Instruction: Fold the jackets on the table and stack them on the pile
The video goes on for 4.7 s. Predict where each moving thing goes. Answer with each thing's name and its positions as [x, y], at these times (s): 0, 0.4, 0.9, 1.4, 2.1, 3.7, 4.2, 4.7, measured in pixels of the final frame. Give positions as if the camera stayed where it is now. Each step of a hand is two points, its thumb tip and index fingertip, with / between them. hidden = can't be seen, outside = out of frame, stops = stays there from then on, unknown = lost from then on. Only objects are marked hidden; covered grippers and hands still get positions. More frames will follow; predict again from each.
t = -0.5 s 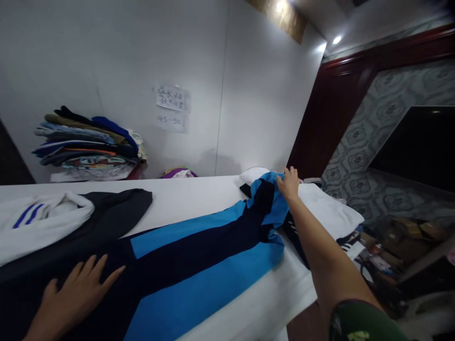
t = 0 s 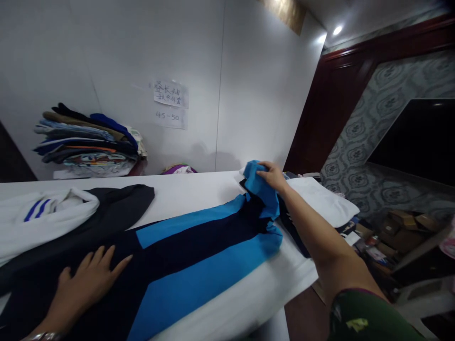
navy and bright blue hooded jacket: [181, 254] [161, 271] [174, 269] [175, 269] [168, 264] [212, 242] [212, 247] [215, 248]
left hand: [106, 283]/[128, 258] [113, 267]/[126, 256] [209, 214]/[202, 215] unknown
right hand: [257, 174]/[256, 166] [216, 267]/[205, 252] [247, 243]/[242, 224] [254, 247]/[248, 244] [244, 219]/[246, 207] [263, 214]/[265, 211] [262, 215]/[265, 210] [261, 214]/[263, 205]

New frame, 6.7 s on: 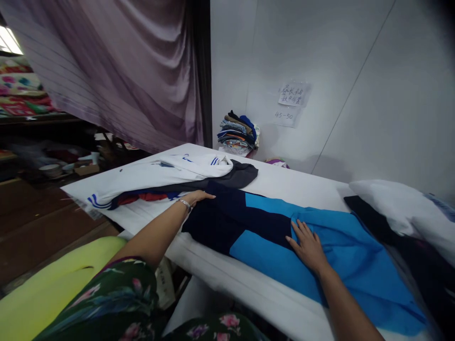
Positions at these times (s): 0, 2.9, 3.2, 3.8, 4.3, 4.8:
navy and bright blue hooded jacket: hidden [317, 252] [315, 249] [331, 249] [326, 249] [320, 247]

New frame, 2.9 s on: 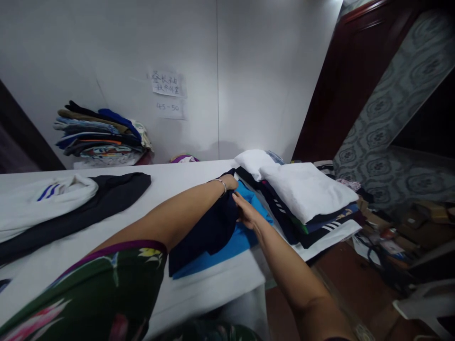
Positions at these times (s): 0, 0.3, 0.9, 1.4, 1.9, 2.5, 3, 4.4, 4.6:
navy and bright blue hooded jacket: [213, 232] [214, 229] [224, 221] [225, 222] [222, 223] [223, 225] [221, 228] [222, 224] [220, 224]
right hand: [233, 194]/[232, 190] [245, 185]/[234, 191] [254, 199]/[252, 183] [249, 195]/[256, 182] [256, 206]/[256, 197] [242, 191]/[246, 188] [233, 190]/[236, 177] [262, 210]/[266, 206] [259, 206]/[260, 205]

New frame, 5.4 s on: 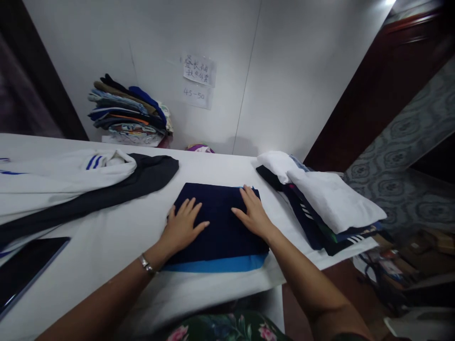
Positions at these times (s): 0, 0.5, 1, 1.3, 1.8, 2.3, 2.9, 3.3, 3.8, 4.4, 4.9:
left hand: [204, 220]/[200, 204] [209, 231]/[207, 214] [209, 231]/[207, 213] [208, 229]/[206, 215] [214, 269]/[218, 243] [208, 254]/[211, 247] [197, 250]/[204, 252] [175, 262]/[182, 254] [165, 255]/[173, 262] [163, 232]/[161, 231] [170, 238]/[165, 227]
right hand: [235, 208]/[240, 187] [235, 203]/[241, 194] [226, 194]/[231, 188] [227, 196]/[231, 189] [241, 253]/[236, 231] [249, 258]/[243, 241] [248, 260]/[244, 243] [253, 256]/[247, 241] [254, 257]/[246, 246] stops

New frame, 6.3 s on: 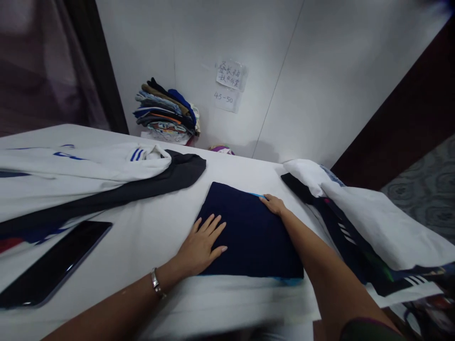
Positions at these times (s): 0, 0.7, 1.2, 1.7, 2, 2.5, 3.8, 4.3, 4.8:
navy and bright blue hooded jacket: [247, 233] [234, 234] [242, 222] [238, 232] [239, 238] [248, 242] [243, 232] [247, 229] [276, 209]
left hand: [225, 247]/[227, 224] [202, 207]/[198, 203] unknown

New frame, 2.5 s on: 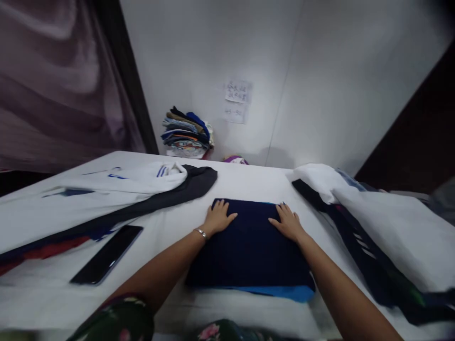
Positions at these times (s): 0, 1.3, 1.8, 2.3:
navy and bright blue hooded jacket: [250, 246] [241, 236] [243, 233] [265, 214]
right hand: [265, 217]/[269, 204] [292, 250]/[284, 237] [293, 255]/[288, 231] [333, 218]/[321, 192]

